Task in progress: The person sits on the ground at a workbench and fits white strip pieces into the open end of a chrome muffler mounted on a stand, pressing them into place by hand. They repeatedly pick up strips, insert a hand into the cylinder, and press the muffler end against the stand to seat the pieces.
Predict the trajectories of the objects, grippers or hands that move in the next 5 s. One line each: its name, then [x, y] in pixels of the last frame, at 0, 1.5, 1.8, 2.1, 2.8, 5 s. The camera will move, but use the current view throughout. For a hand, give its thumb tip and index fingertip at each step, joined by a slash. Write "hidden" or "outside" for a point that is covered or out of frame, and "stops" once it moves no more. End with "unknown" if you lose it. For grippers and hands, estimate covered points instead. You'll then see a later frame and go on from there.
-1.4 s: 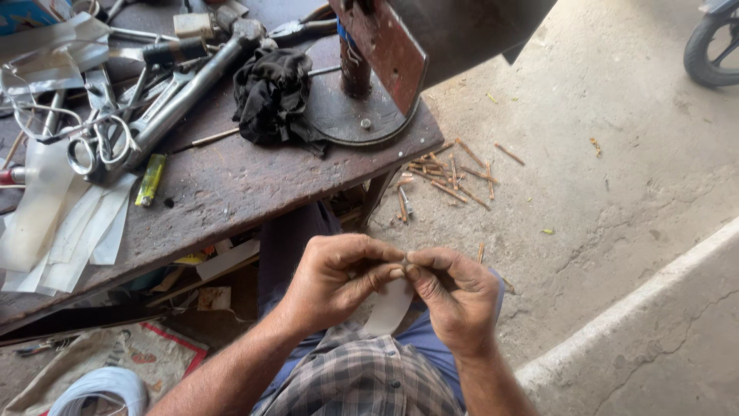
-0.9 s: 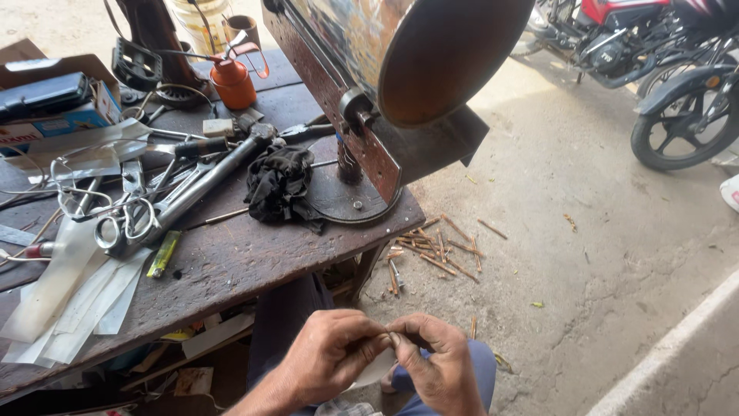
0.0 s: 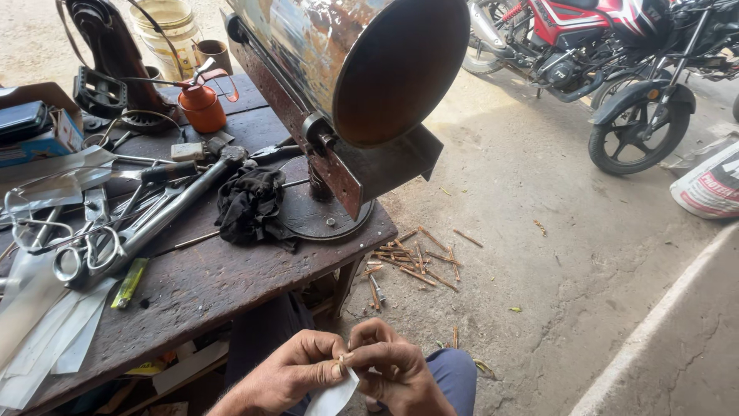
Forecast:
translucent white plastic strip: [333, 395] [377, 325] [353, 337] [363, 357] [365, 376] [337, 361]
left hand: [341, 367]/[342, 372] [368, 379]/[367, 363] [341, 329]/[340, 296] [354, 342]/[357, 295] [364, 342]/[369, 330] [319, 352]/[320, 346]
right hand: [355, 382]/[351, 365] [376, 324]/[381, 315] [351, 354]/[366, 333] [374, 336]/[375, 307] [384, 342]/[375, 325] [347, 367]/[346, 344]

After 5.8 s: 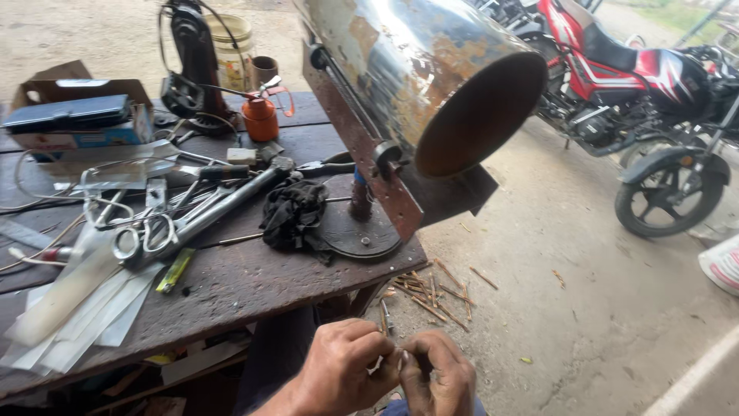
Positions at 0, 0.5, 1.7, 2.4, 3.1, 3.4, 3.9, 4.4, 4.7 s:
translucent white plastic strip: [401, 361] [395, 378] [386, 294] [480, 217] [459, 189] [460, 187] [454, 183] [460, 189] hidden
left hand: [397, 360]/[384, 359] [395, 347]/[392, 341] [379, 277]/[383, 280] [517, 62]/[547, 44] [535, 29]/[525, 23] [518, 33]/[517, 28] [521, 37]/[520, 28] [510, 45]/[520, 36] [509, 47]/[522, 39]
right hand: [408, 356]/[409, 354] [402, 346]/[398, 336] [403, 311]/[400, 282] [443, 120]/[447, 90] [424, 87]/[432, 70] [415, 81]/[430, 53] [417, 82]/[443, 54] [411, 89]/[427, 53] [411, 93]/[434, 53]

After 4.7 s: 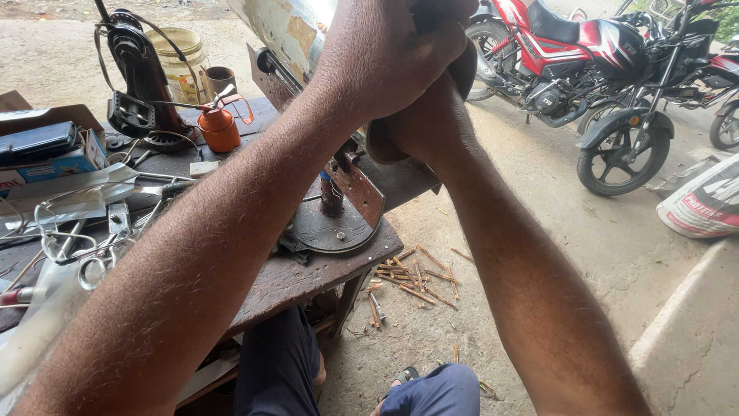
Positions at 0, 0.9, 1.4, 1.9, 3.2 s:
right hand: [363, 87]/[379, 44] [365, 99]/[377, 58] [367, 105]/[377, 71] [398, 136]/[394, 104] [393, 133]/[385, 105]

